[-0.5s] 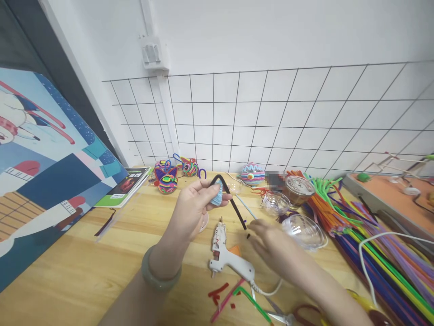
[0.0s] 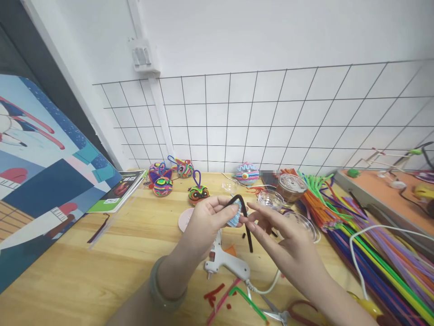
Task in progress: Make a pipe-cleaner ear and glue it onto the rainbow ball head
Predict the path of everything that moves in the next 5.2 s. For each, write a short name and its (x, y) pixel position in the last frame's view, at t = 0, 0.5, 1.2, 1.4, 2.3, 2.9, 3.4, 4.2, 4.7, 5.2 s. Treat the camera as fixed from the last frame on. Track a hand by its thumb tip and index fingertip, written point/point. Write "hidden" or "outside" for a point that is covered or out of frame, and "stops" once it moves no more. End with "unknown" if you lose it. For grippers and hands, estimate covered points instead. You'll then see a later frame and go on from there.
blue and black pipe-cleaner ear: (235, 215) (237, 215) (240, 215) (241, 216) (245, 213) (247, 213) (247, 214) (254, 207) (255, 207) (303, 181)
left hand: (242, 206)/(241, 206) (242, 206)/(242, 205) (241, 206)/(243, 207) (243, 207)/(244, 208) (241, 205)/(250, 208) (241, 204)/(247, 207) (242, 205)/(246, 209) (240, 203)/(247, 206) (240, 204)/(243, 212) (197, 182)/(194, 175)
right hand: (253, 225)/(246, 206) (248, 228)/(242, 205) (248, 229)/(239, 208) (247, 230)/(241, 208) (254, 220)/(243, 200) (256, 221)/(243, 202) (256, 222)/(242, 204) (261, 213)/(249, 198) (262, 212)/(251, 197) (310, 189)/(302, 176)

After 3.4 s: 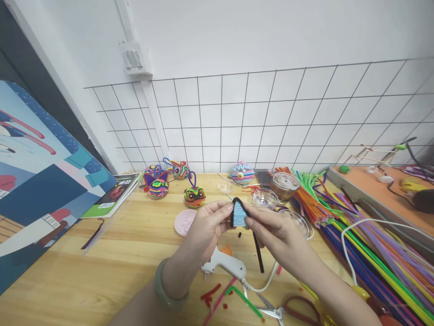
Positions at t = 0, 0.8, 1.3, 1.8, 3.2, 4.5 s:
blue and black pipe-cleaner ear: (239, 214) (246, 207) (247, 206) (292, 179) (267, 192) (235, 222)
left hand: (233, 205)/(238, 209) (232, 203)/(240, 206) (233, 204)/(236, 211) (190, 183)/(187, 176) (177, 188)/(165, 161) (237, 228)/(233, 200)
right hand: (248, 221)/(234, 204) (252, 211)/(241, 197) (253, 211)/(244, 197) (298, 187)/(291, 174) (273, 199)/(266, 185) (247, 228)/(230, 211)

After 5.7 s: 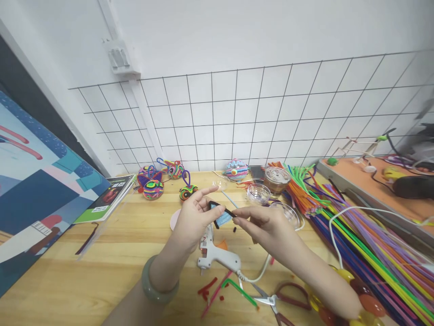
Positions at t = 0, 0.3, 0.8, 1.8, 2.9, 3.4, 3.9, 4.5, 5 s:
blue and black pipe-cleaner ear: (221, 216) (223, 217) (234, 227) (243, 221) (233, 198) (249, 185) (245, 189) stops
rainbow ball head with purple loop: (189, 193) (189, 193) (189, 193) (189, 193) (189, 187) (238, 210) (238, 213) stops
left hand: (227, 206)/(219, 187) (228, 209)/(220, 189) (243, 222)/(232, 196) (254, 243)/(254, 229) (198, 190)/(188, 179) (248, 219)/(233, 198) (248, 225)/(235, 196) stops
right hand: (236, 220)/(229, 218) (235, 219)/(230, 224) (243, 227)/(246, 239) (255, 222)/(258, 234) (239, 201)/(241, 210) (256, 193)/(252, 198) (251, 197)/(248, 202) stops

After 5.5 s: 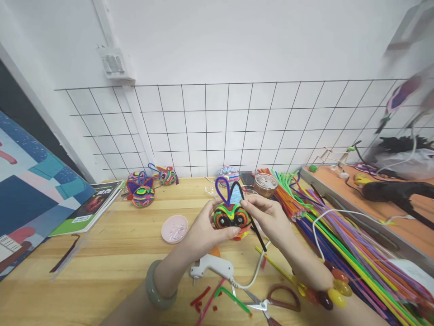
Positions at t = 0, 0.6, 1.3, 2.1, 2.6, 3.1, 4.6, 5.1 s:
blue and black pipe-cleaner ear: (236, 195) (235, 196) (235, 196) (245, 188) (234, 197) (226, 204) (216, 216) (212, 215)
rainbow ball head with purple loop: (231, 218) (230, 219) (230, 219) (221, 213) (188, 208) (165, 204) (169, 206) (169, 206)
left hand: (240, 229)/(229, 201) (240, 229)/(231, 202) (240, 229)/(231, 204) (229, 223)/(220, 200) unknown
right hand: (241, 203)/(239, 208) (241, 204)/(238, 209) (240, 204)/(239, 211) (250, 196)/(248, 201) (240, 204)/(240, 211) (233, 211)/(236, 219) (227, 223)/(228, 234) (227, 221)/(225, 230)

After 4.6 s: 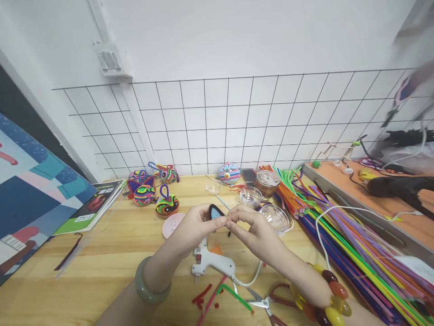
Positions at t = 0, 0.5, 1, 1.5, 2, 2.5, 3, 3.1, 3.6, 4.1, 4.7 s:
blue and black pipe-cleaner ear: (216, 215) (213, 213) (213, 213) (213, 212) (214, 213) (213, 213) (216, 213) (217, 214) (226, 237) (228, 241) (226, 236)
left hand: (231, 219)/(224, 224) (226, 213)/(220, 218) (226, 211)/(221, 217) (225, 210)/(221, 216) (225, 209)/(223, 214) (225, 209)/(223, 213) (229, 212)/(225, 219) (230, 213)/(227, 214) (233, 224)/(232, 231) (232, 234)/(232, 239) (229, 228)/(230, 233)
right hand: (227, 222)/(229, 233) (228, 220)/(225, 228) (230, 220)/(223, 225) (232, 218)/(225, 221) (233, 218)/(226, 219) (232, 218)/(226, 219) (230, 217)/(229, 225) (230, 218)/(231, 226) (235, 230)/(234, 236) (235, 233)/(236, 240) (239, 228)/(234, 232)

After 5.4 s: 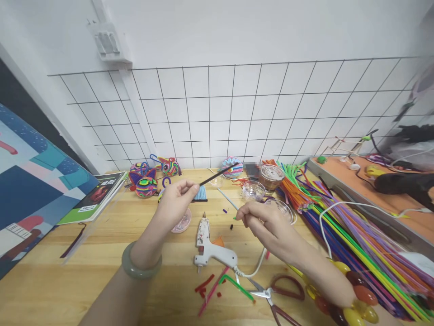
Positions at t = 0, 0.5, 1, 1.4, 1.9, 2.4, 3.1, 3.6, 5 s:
white hot glue gun: (210, 250) (210, 250) (204, 247) (226, 202) (231, 205) (227, 203) (224, 203) stops
blue and black pipe-cleaner ear: (201, 192) (195, 187) (192, 186) (185, 181) (194, 183) (196, 185) stops
left hand: (203, 186)/(202, 190) (195, 179)/(195, 185) (193, 178)/(192, 183) (184, 173)/(185, 177) (194, 180)/(195, 182) (194, 181)/(199, 182) stops
right hand: (249, 217)/(238, 223) (218, 253)/(214, 243) (229, 254)/(219, 243) (239, 217)/(237, 219) (240, 222)/(239, 227) (240, 221)/(240, 228) (238, 220)/(239, 225) (239, 219)/(239, 225) (239, 221)/(239, 230)

